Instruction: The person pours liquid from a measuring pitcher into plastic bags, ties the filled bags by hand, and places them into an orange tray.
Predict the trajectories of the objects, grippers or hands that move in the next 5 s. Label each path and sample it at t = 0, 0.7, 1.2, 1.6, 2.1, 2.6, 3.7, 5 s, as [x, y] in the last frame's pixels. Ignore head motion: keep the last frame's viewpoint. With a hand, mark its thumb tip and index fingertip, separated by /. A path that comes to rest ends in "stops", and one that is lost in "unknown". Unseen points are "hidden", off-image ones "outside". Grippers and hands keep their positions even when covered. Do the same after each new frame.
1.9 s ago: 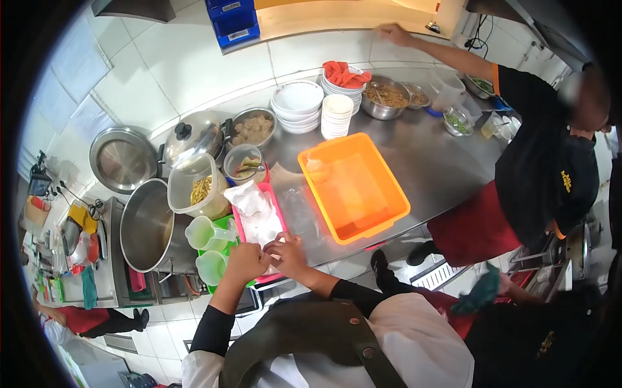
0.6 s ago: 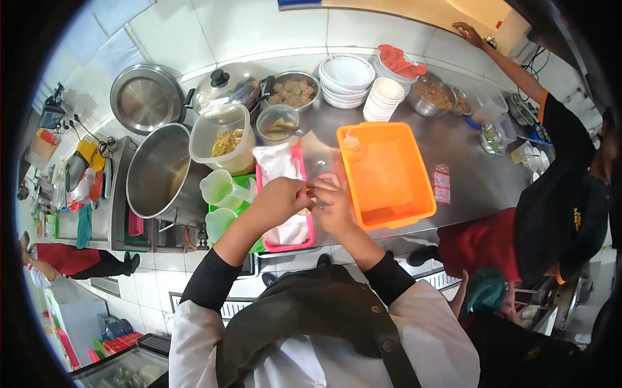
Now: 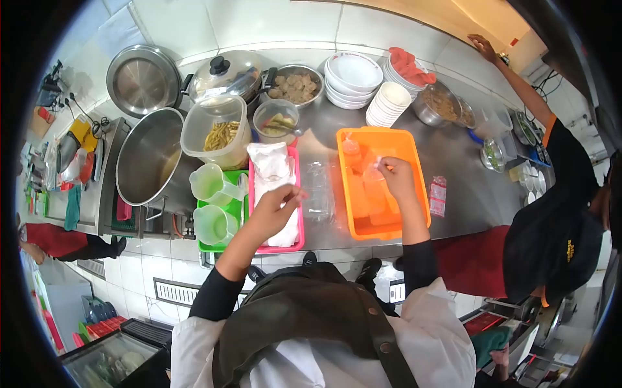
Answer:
small filled clear plastic bag: [373, 176] [354, 165] stops
clear plastic bag: [318, 191] [318, 191] [318, 191] [322, 188] [253, 224] [233, 235] [281, 290] [294, 267]
left hand: [300, 199]/[305, 196] [302, 241]/[306, 237] [324, 235]/[325, 223] [325, 223]/[326, 218] [230, 219]/[237, 219] [200, 248]/[186, 238] [279, 270]/[288, 279] [283, 266]/[277, 260]
right hand: [375, 165]/[378, 166] [363, 158]/[363, 144] [335, 279]/[330, 283] [343, 280]/[343, 284] [314, 246]/[298, 228] [289, 246]/[287, 235] [297, 291]/[294, 291] [310, 263]/[317, 262]

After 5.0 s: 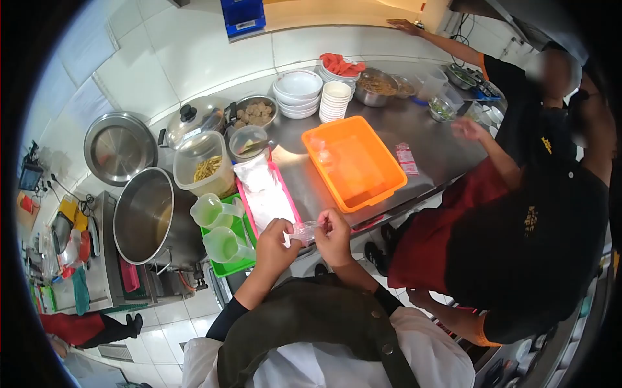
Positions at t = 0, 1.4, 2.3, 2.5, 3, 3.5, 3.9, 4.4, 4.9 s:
clear plastic bag: [304, 232] [299, 224] [233, 256] [203, 282] [195, 288] [217, 256] stops
left hand: [295, 238]/[289, 233] [291, 225]/[290, 223] [228, 264]/[229, 250] [198, 287]/[195, 274] [194, 290]/[189, 283] [220, 261]/[213, 249] stops
right hand: [316, 228]/[321, 222] [310, 218]/[312, 215] [252, 257]/[242, 246] [239, 261]/[235, 243] [232, 255]/[234, 250] [239, 256]/[239, 243] [238, 254]/[237, 237] [231, 256]/[229, 237] [224, 260]/[222, 241]

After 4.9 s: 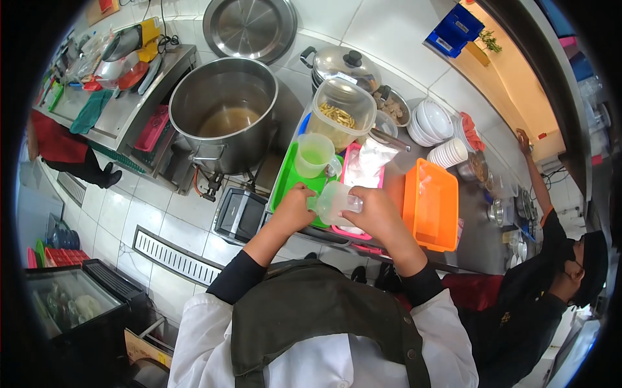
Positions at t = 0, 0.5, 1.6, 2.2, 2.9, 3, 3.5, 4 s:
clear plastic bag: [313, 205] [307, 202] [305, 205] [347, 202] [416, 218] [412, 218] [407, 220] [416, 217]
translucent measuring pitcher: [333, 203] [323, 200] [338, 185] [307, 189] stops
left hand: [311, 211]/[315, 195] [305, 208]/[309, 190] [301, 214]/[306, 196] [339, 211]/[349, 187] [414, 223]/[417, 208] [409, 222]/[411, 208] [403, 220]/[397, 216] [412, 207]/[409, 204]
right hand: [344, 216]/[351, 198] [329, 210]/[338, 198] [351, 202]/[354, 197] [356, 203]/[353, 194] [421, 219]/[420, 219] [418, 219]/[418, 218] [414, 217]/[417, 213] [428, 217]/[428, 215]

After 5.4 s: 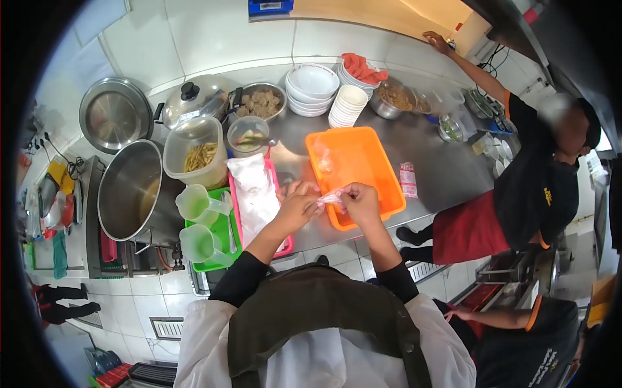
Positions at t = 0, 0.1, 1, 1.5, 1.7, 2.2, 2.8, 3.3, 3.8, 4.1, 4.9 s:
clear plastic bag: [328, 201] [333, 198] [325, 211] [320, 208] [321, 218] [312, 213] [307, 208] [311, 203] [318, 200] [318, 196] [317, 217]
left hand: [319, 207]/[321, 204] [323, 204]/[324, 203] [323, 216]/[322, 213] [316, 209]/[318, 201] [314, 211]/[316, 204] [306, 208]/[307, 206] [306, 198]/[305, 191] [310, 199]/[305, 180] [315, 203]/[317, 195] [309, 198]/[313, 198] [319, 207]/[319, 198]
right hand: [340, 193]/[339, 195] [344, 190]/[343, 192] [329, 212]/[327, 205] [320, 201]/[325, 208] [321, 206]/[326, 205] [318, 207]/[317, 204] [315, 197]/[313, 194] [310, 198]/[308, 197] [323, 189]/[320, 189] [326, 185]/[322, 188] [319, 210]/[309, 182]

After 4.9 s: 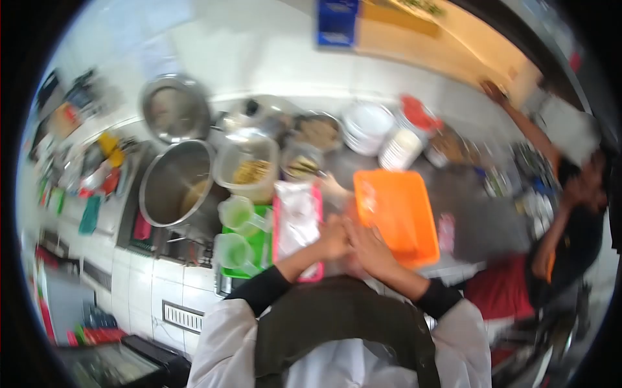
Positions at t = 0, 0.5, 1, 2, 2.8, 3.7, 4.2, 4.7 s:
clear plastic bag: [350, 254] [366, 256] [348, 244] [370, 205] [361, 238] [347, 263] [352, 261] [347, 258]
left hand: [355, 245]/[356, 236] [363, 258]/[360, 258] [349, 251]/[347, 250] [365, 209]/[370, 204] [348, 245]/[350, 242] [344, 261]/[344, 260] [355, 259]/[352, 254] [349, 252]/[345, 252]
right hand: [354, 248]/[349, 221] [368, 255]/[371, 261] [348, 239]/[352, 245] [372, 210]/[364, 212] [359, 228]/[358, 226] [352, 256]/[352, 255] [355, 259]/[355, 255] [345, 257]/[349, 253]

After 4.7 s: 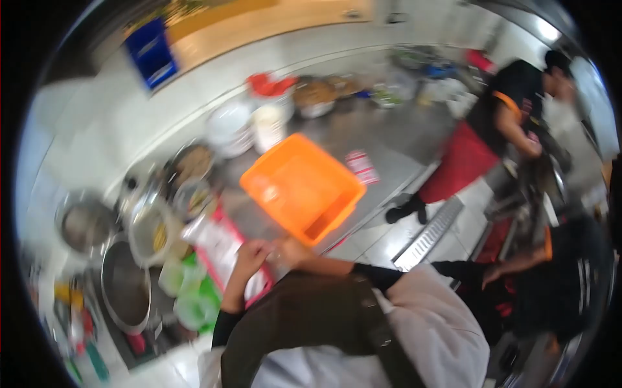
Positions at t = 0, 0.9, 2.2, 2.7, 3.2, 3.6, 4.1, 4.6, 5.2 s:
clear plastic bag: [273, 255] [268, 255] [265, 252] [264, 253] [265, 251] [267, 249] [264, 249] stops
right hand: [271, 255]/[273, 249] [269, 251]/[266, 250] [266, 246]/[265, 244] stops

